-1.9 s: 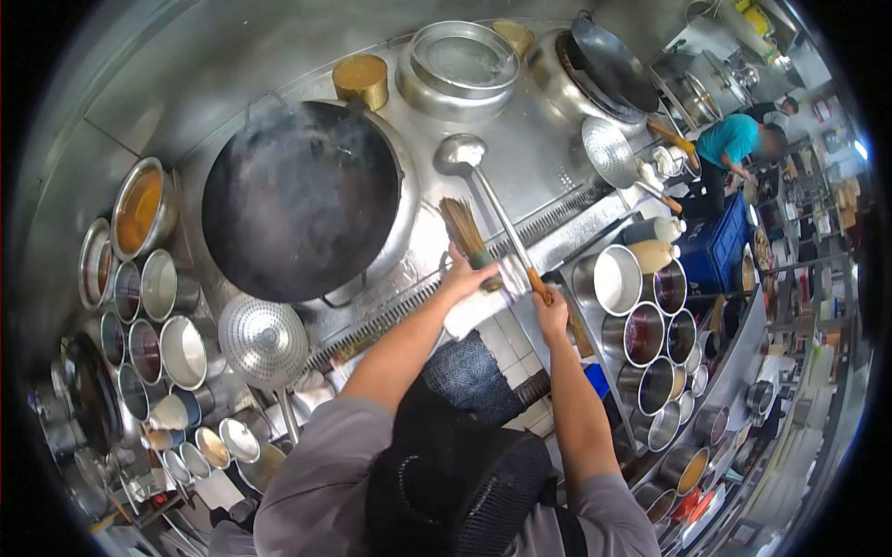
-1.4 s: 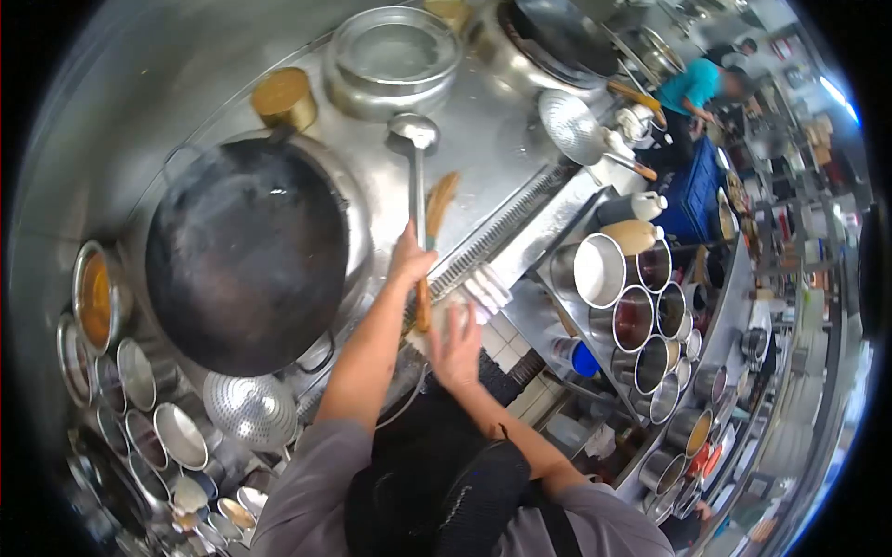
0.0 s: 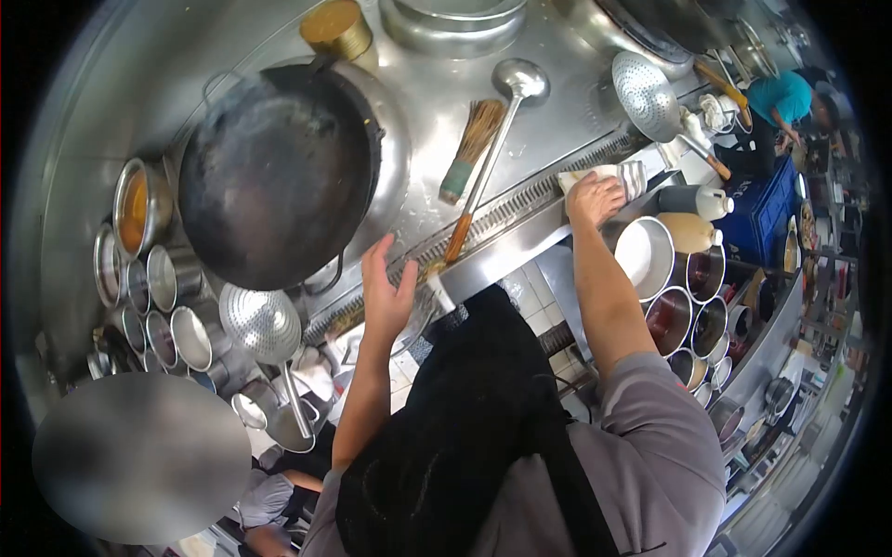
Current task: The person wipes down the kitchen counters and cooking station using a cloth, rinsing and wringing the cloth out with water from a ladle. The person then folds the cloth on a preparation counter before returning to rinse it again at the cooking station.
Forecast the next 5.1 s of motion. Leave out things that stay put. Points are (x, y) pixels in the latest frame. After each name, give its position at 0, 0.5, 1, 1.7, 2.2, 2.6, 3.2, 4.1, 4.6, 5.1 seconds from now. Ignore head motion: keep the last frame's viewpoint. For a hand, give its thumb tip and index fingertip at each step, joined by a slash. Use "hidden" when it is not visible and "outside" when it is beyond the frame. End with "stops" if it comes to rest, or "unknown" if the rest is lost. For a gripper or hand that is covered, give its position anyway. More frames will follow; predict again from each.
white cloth with purple stripes: (605, 182) (481, 276) (467, 291) (536, 125) (612, 92) (616, 76) (569, 93) (451, 228) (405, 375) (435, 392)
left hand: (412, 265)/(390, 239) (383, 347)/(365, 319) (346, 262)/(423, 226) (543, 85)/(538, 82) (656, 63)/(624, 51) (659, 62)/(642, 49) (589, 86)/(582, 81) (433, 212)/(416, 196) (380, 384)/(373, 355) (424, 418)/(420, 391)
right hand: (593, 173)/(612, 182) (467, 278)/(476, 271) (446, 273)/(429, 270) (589, 94)/(556, 74) (648, 100)/(593, 59) (627, 85)/(603, 60) (559, 104)/(573, 87) (457, 218)/(454, 214) (388, 399)/(378, 369) (425, 405)/(431, 392)

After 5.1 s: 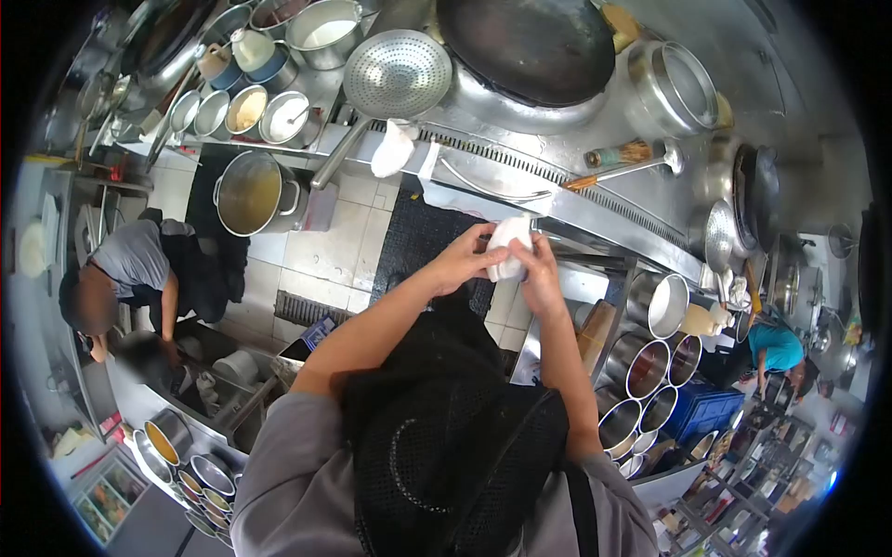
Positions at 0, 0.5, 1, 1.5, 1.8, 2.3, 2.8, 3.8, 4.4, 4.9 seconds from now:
white cloth with purple stripes: (509, 246) (538, 260) (491, 270) (482, 254) (499, 228) (460, 181) (477, 190) (466, 193) (510, 213) (553, 214)
left hand: (505, 248)/(500, 234) (538, 252)/(529, 253) (509, 274)/(506, 254) (470, 278)/(468, 258) (478, 230)/(481, 228) (433, 207)/(447, 212) (450, 213)/(461, 215) (442, 208)/(453, 213) (495, 233)/(498, 241) (552, 227)/(556, 232)
right hand: (521, 236)/(520, 237) (549, 261)/(555, 247) (483, 300)/(510, 283) (502, 239)/(496, 236) (524, 216)/(520, 213) (449, 185)/(454, 156) (453, 186)/(475, 152) (456, 172)/(463, 146) (513, 208)/(526, 194) (551, 185)/(540, 185)

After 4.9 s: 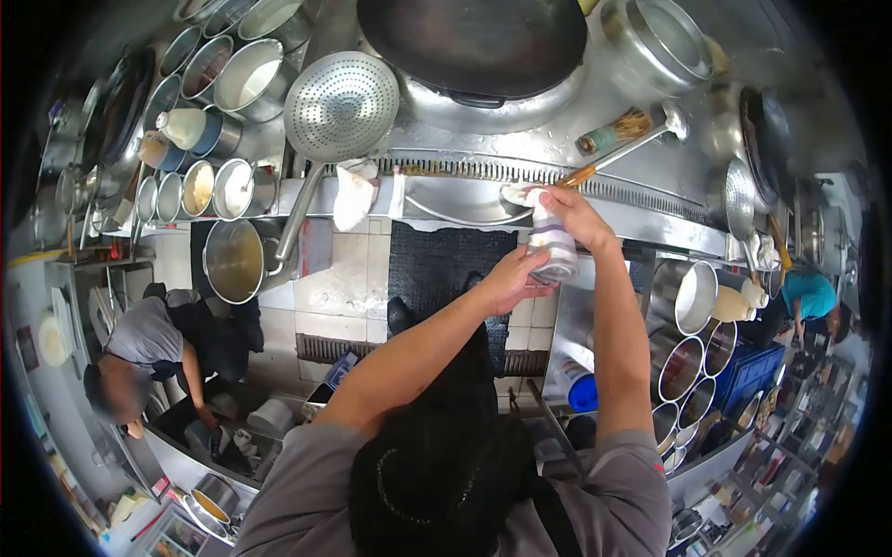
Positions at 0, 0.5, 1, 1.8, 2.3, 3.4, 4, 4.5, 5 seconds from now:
white cloth with purple stripes: (548, 231) (574, 252) (500, 259) (478, 284) (472, 213) (501, 226) (430, 196) (437, 212) (496, 252)
stained white cloth: (354, 195) (354, 195) (354, 195) (354, 195) (354, 195) (346, 284) (335, 297) (360, 294) (327, 309)
left hand: (548, 250)/(555, 251) (557, 278)/(562, 275) (474, 282)/(480, 278) (461, 330)/(471, 312) (402, 314)/(416, 307) (345, 284)/(358, 261) (335, 303)/(346, 279) (363, 304)/(373, 278) (328, 316)/(340, 286)
right hand: (540, 197)/(528, 198) (589, 231)/(581, 227) (515, 241)/(535, 231) (495, 256)/(489, 244) (511, 204)/(533, 212) (484, 241)/(504, 228) (421, 222)/(420, 196) (422, 245)/(414, 220) (534, 245)/(519, 230)

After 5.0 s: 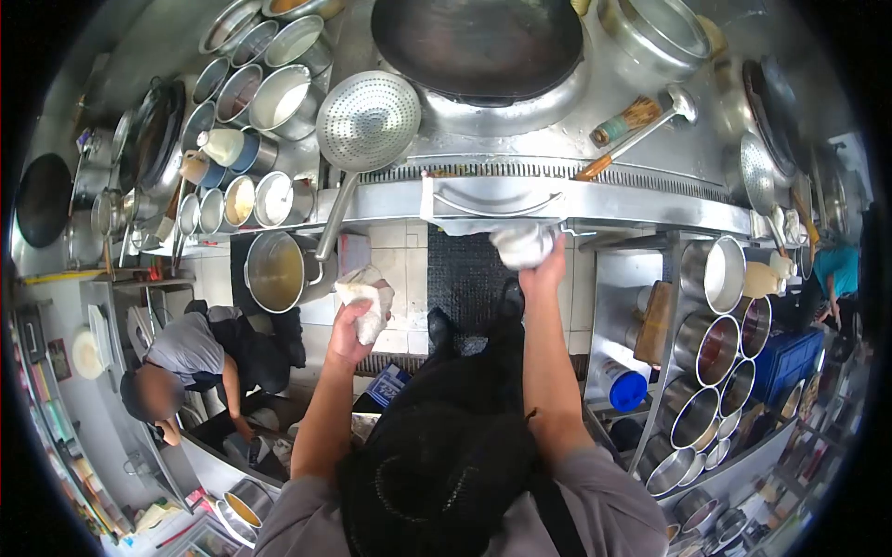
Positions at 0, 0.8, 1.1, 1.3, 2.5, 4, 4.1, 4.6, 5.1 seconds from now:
white cloth with purple stripes: (524, 244) (401, 193) (359, 197) (332, 198) (372, 238) (604, 188) (626, 181) (730, 210) (724, 214)
stained white cloth: (365, 302) (306, 253) (290, 252) (290, 248) (280, 281) (368, 256) (374, 253) (414, 227) (405, 206)
left hand: (366, 306)/(376, 281) (298, 249)/(313, 230) (281, 247)/(296, 227) (282, 244)/(295, 228) (272, 282)/(277, 261) (378, 259)/(372, 233) (384, 251)/(382, 227) (434, 216)/(424, 196) (420, 193)/(415, 180)
right hand: (559, 233)/(544, 221) (374, 205)/(387, 176) (333, 216)/(338, 188) (325, 228)/(317, 206) (378, 260)/(361, 244) (596, 171)/(592, 168) (609, 190)/(608, 171) (718, 193)/(728, 193) (717, 197)/(727, 210)

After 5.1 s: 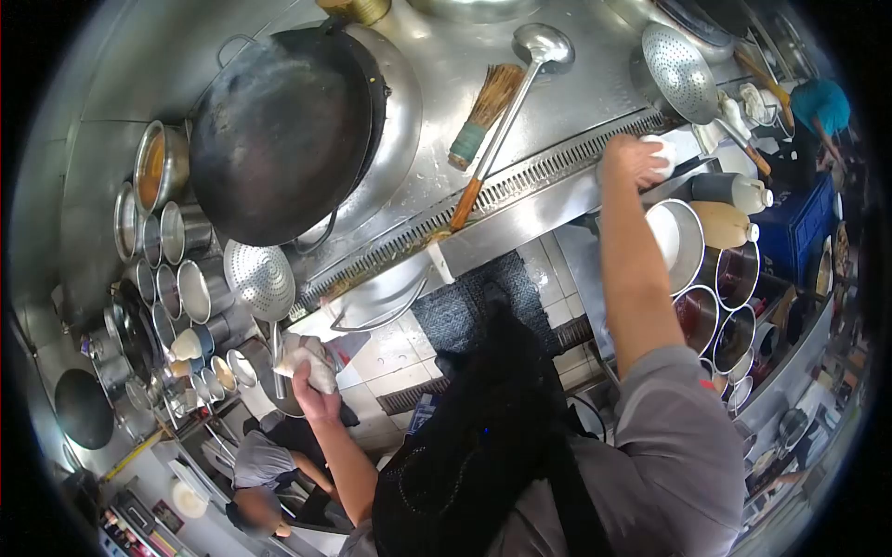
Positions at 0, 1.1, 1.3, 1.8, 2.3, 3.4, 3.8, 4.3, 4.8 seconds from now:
white cloth with purple stripes: (652, 156) (444, 268) (531, 239) (578, 217) (533, 245) (318, 372) (325, 402) (324, 393) (364, 238)
stained white cloth: (308, 363) (325, 318) (347, 298) (368, 289) (372, 288) (390, 275) (390, 275) (390, 275) hidden
left hand: (305, 363)/(303, 340) (327, 337)/(313, 315) (352, 313)/(335, 292) (382, 308)/(365, 293) (382, 312)/(353, 282) (327, 418)/(327, 407) (309, 401)/(315, 384) (309, 394)/(313, 381) (362, 253)/(347, 232)
right hand: (635, 140)/(654, 149) (458, 301)/(437, 287) (528, 263)/(515, 250) (551, 223)/(576, 209) (558, 228)/(552, 221) (310, 354)/(320, 344) (341, 416)/(335, 392) (448, 346)/(460, 321) (501, 115)/(522, 107)

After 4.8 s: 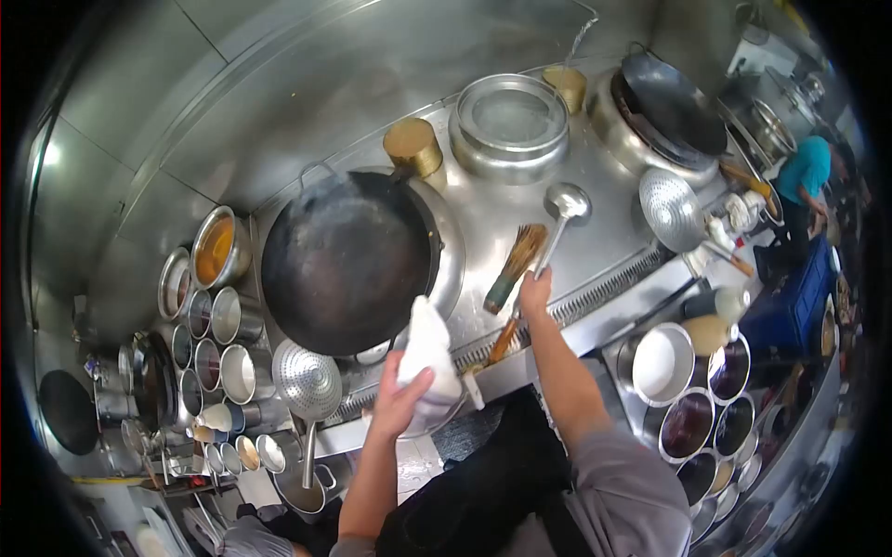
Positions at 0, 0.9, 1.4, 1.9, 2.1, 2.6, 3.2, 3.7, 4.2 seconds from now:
steel ladle with wooden handle: (538, 270) (560, 168) (561, 168) (554, 159) (569, 167) (576, 163) (548, 158) (565, 164) (579, 192)
white cloth with purple stripes: (429, 362) (504, 200) (524, 193) (521, 188) (525, 203) (521, 168) (505, 202) stops
left hand: (428, 372)/(415, 356) (499, 182)/(489, 185) (515, 185)/(513, 181) (492, 187)/(494, 172) (511, 212)/(505, 206) (515, 148)/(510, 146) (515, 233)/(502, 226) (517, 241)/(509, 239) (513, 219)/(514, 222)
right hand: (528, 271)/(544, 263) (558, 162)/(550, 170) (562, 177)/(566, 164) (549, 148)/(545, 154) (567, 161)/(557, 165) (576, 172)/(572, 170) (538, 148)/(539, 157) (561, 152)/(550, 155) (585, 192)/(572, 195)

